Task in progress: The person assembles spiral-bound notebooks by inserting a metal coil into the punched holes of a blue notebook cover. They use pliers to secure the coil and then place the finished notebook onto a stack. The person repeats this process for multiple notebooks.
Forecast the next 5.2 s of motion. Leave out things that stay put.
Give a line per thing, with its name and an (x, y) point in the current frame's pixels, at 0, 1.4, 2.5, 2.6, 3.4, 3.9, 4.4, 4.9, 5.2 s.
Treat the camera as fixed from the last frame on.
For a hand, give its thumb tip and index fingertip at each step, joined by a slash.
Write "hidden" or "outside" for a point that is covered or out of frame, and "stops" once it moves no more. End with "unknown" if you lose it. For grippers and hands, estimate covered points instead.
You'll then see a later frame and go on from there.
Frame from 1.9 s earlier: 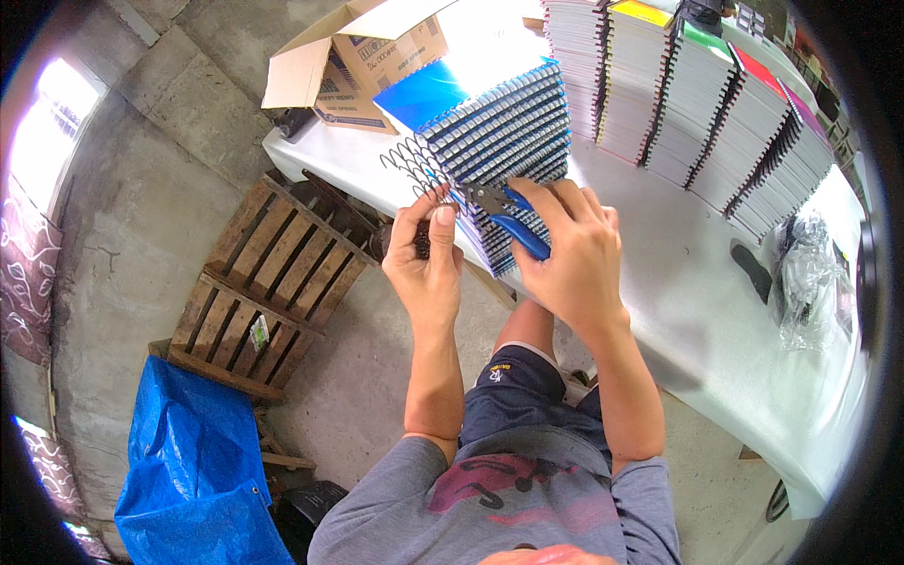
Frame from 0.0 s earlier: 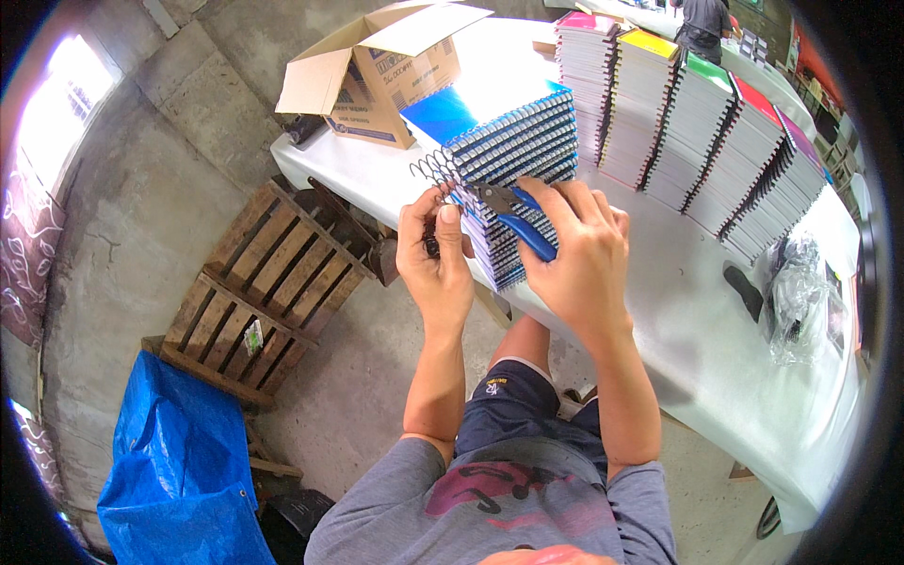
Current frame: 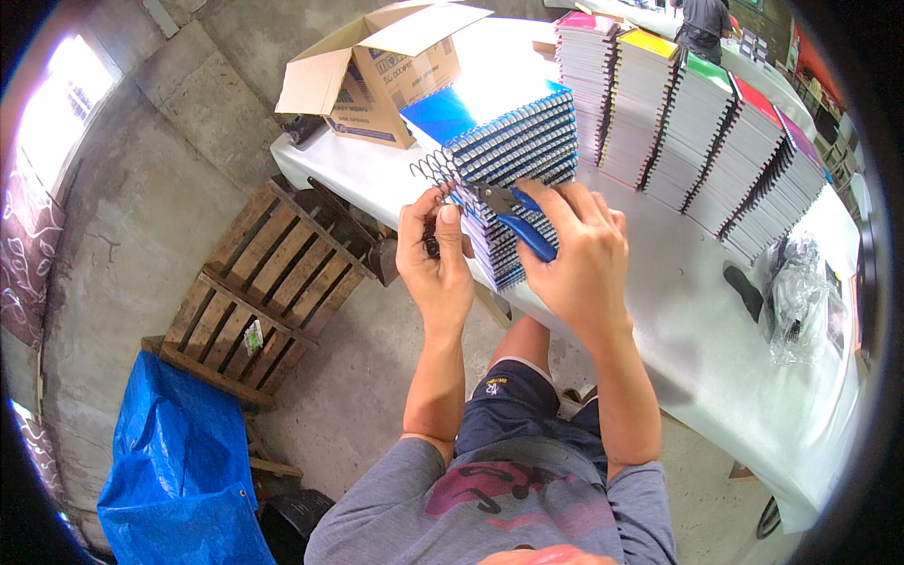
blue-handled cutting pliers: (513, 213) (515, 206) (527, 196) (563, 213) (723, 438) (697, 397) (552, 206) (522, 189) (518, 187)
bunch of black coil offcuts: (432, 239) (416, 217) (397, 240) (420, 259) hidden hidden hidden hidden hidden
left hand: (448, 206)/(444, 191) (447, 188)/(440, 178) (424, 209)/(418, 193) (432, 242)/(434, 224) (838, 283)/(820, 300) (708, 465)/(757, 392) (492, 180)/(438, 128) (469, 173)/(457, 141) (462, 176)/(451, 141)
right hand: (523, 241)/(528, 188) (544, 230)/(531, 182) (538, 225)/(534, 173) (562, 231)/(569, 183) (714, 428)/(730, 416) (681, 397)/(698, 369) (563, 243)/(559, 171) (532, 221)/(526, 158) (530, 215)/(520, 165)

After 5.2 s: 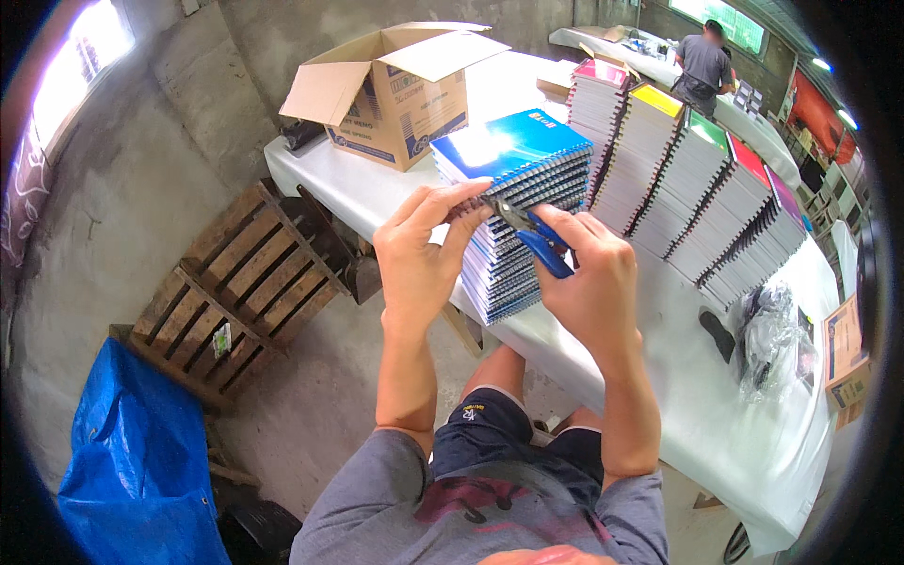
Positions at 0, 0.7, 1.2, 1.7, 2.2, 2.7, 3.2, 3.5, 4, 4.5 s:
blue-handled cutting pliers: (533, 230) (625, 434) (656, 442) (618, 345) (541, 235) (513, 266) (528, 249) (519, 257) (529, 253) (521, 264)
single black coil offcut: (465, 208) (714, 397) hidden hidden hidden hidden hidden hidden hidden hidden
left hand: (482, 213)/(479, 178) (706, 400)/(730, 386) (764, 405)/(787, 387) (460, 194)/(469, 163) (473, 161)/(505, 160) (464, 168)/(502, 167) (459, 167)/(496, 167) stops
right hand: (539, 257)/(538, 209) (613, 420)/(629, 394) (645, 451)/(662, 425) (603, 362)/(619, 324) (529, 268)/(530, 221) (533, 275)/(515, 238) (521, 282)/(520, 239) (524, 281)/(515, 241) (520, 289)/(520, 247) (517, 291)/(514, 247)

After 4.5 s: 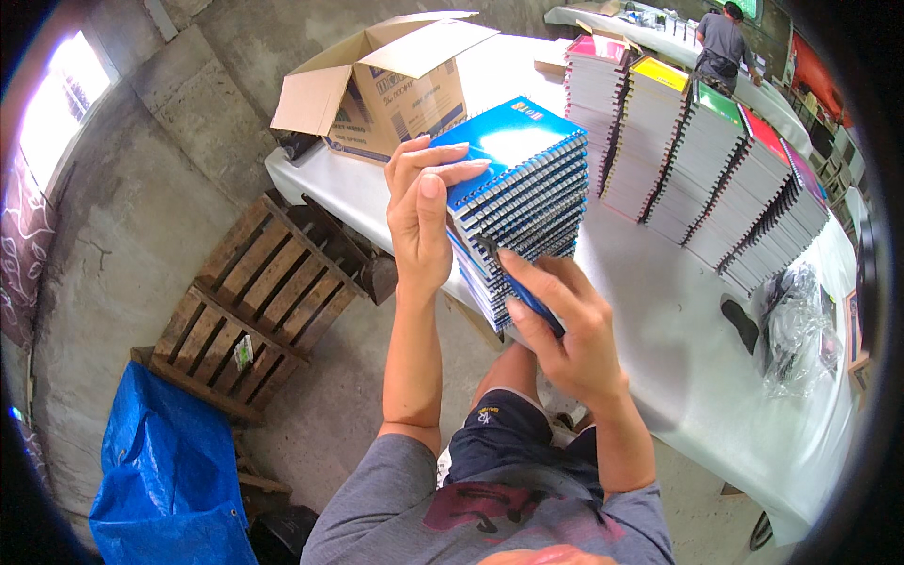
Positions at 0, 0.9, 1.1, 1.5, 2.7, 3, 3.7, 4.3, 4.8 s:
blue-handled cutting pliers: (517, 277) (510, 296) (529, 280) (514, 296) (517, 291) (516, 298) (517, 295) (533, 301) (513, 308)
right hand: (515, 306)/(508, 259) (526, 305)/(507, 269) (523, 313)/(521, 268) (512, 316)/(503, 273) (517, 321)/(514, 282) (520, 319)/(510, 283) (513, 325)/(508, 289) (521, 327)/(524, 289) (515, 323)/(505, 289)

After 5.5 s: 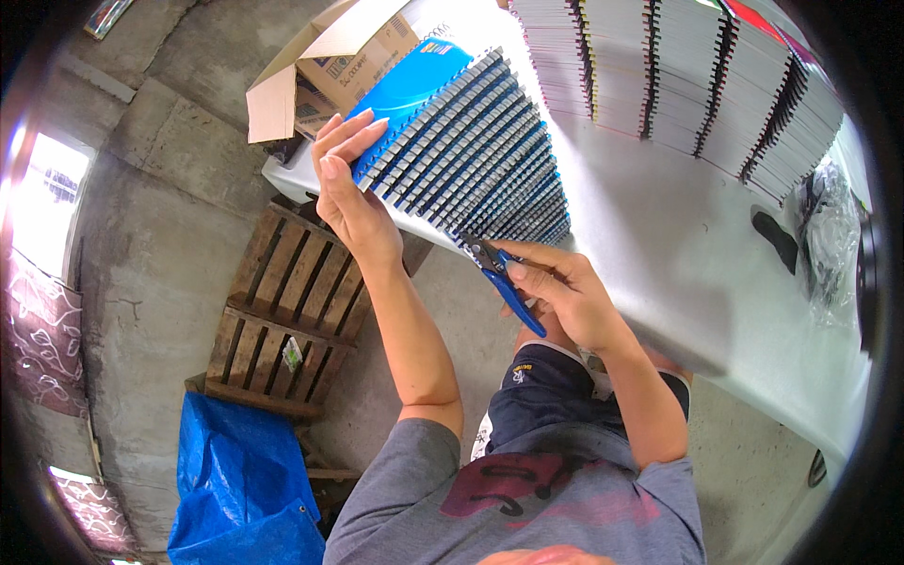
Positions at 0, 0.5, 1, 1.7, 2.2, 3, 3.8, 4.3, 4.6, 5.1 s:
blue-handled cutting pliers: (500, 271) (504, 267) (512, 268) (510, 256) (504, 278) (505, 272) (504, 280) (511, 274) (518, 279) (526, 284)
left hand: (325, 163)/(377, 127) (323, 163)/(376, 124) (324, 163)/(374, 122) (318, 164)/(379, 124) (316, 162)/(375, 124) (315, 162)/(375, 124) (320, 162)/(365, 121) (313, 162)/(366, 120) (311, 163)/(362, 121) (308, 163)/(350, 119)
right hand: (509, 281)/(493, 247) (505, 296)/(493, 259) (517, 297)/(502, 263) (525, 285)/(491, 262) (509, 293)/(494, 261) (509, 294)/(498, 262) (503, 303)/(493, 268) (510, 305)/(499, 273) (510, 308)/(499, 277) (517, 309)/(510, 276)

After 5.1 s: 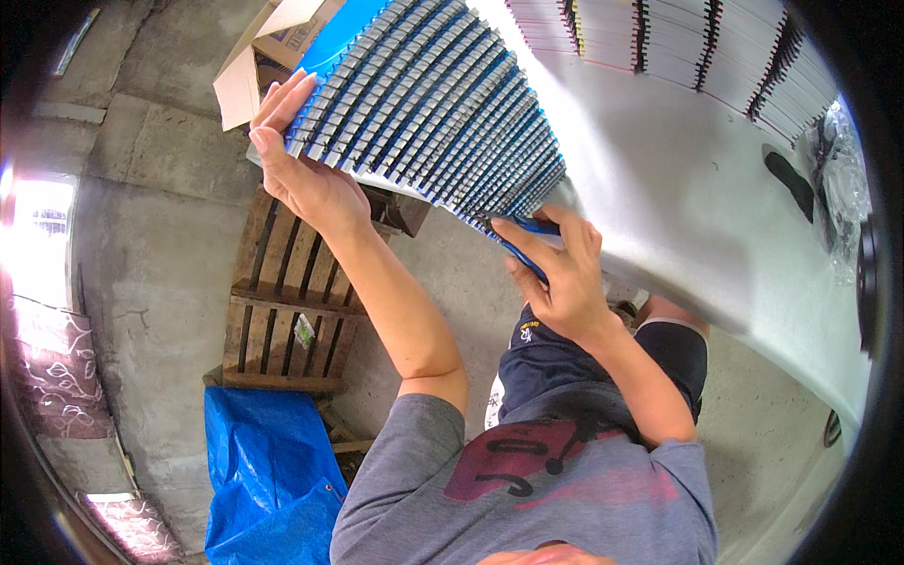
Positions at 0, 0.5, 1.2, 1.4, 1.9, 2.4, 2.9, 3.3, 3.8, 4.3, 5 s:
blue-handled cutting pliers: (520, 236) (509, 227) (512, 241) (494, 258) (516, 232) (510, 230) (519, 241) (518, 234) (530, 236) stops
right hand: (513, 264)/(500, 228) (518, 258)/(490, 233) (503, 265)/(489, 234) (500, 265)/(489, 231) (518, 265)/(502, 236) (512, 263)/(492, 236) (518, 267)/(503, 236) (521, 263)/(500, 236) (530, 268)/(511, 241) (528, 259)/(503, 239) (539, 269)/(508, 243)

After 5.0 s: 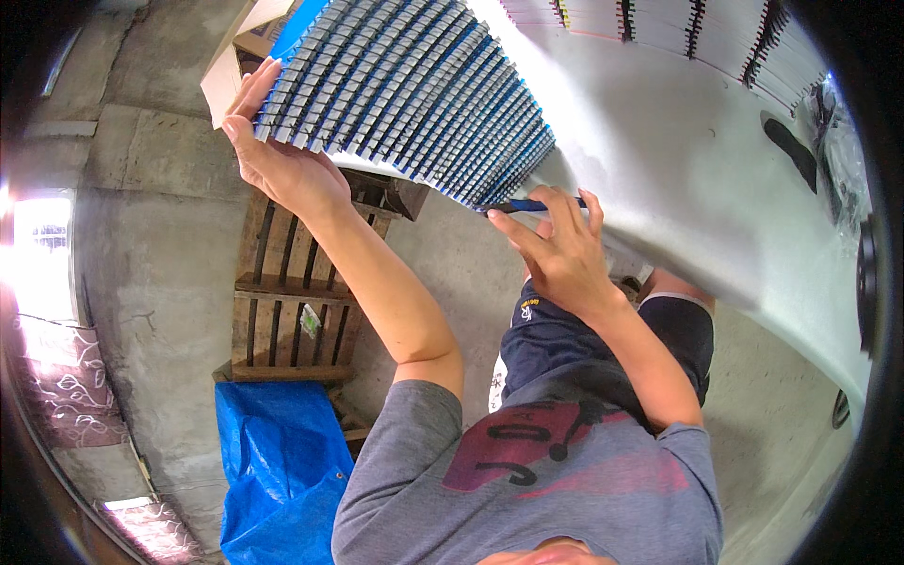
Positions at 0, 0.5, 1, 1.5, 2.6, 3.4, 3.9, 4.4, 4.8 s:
blue-handled cutting pliers: (520, 209) (514, 207) (517, 227) (518, 211) (514, 221) (523, 214) (519, 213) (515, 234) (521, 238)
left hand: (217, 132)/(257, 73) (216, 138)/(254, 76) (217, 135)/(269, 76) (217, 133)/(267, 74) (210, 134)/(251, 71) (201, 141)/(252, 76) (209, 135)/(247, 72) (212, 131)/(247, 72) (203, 139)/(253, 70)
right hand: (533, 244)/(498, 218) (536, 229)/(495, 215) (517, 240)/(498, 212) (528, 234)/(505, 211) (518, 248)/(499, 218) (534, 239)/(506, 218) (533, 237)/(505, 215) (510, 245)/(497, 223) (526, 263)/(514, 228)

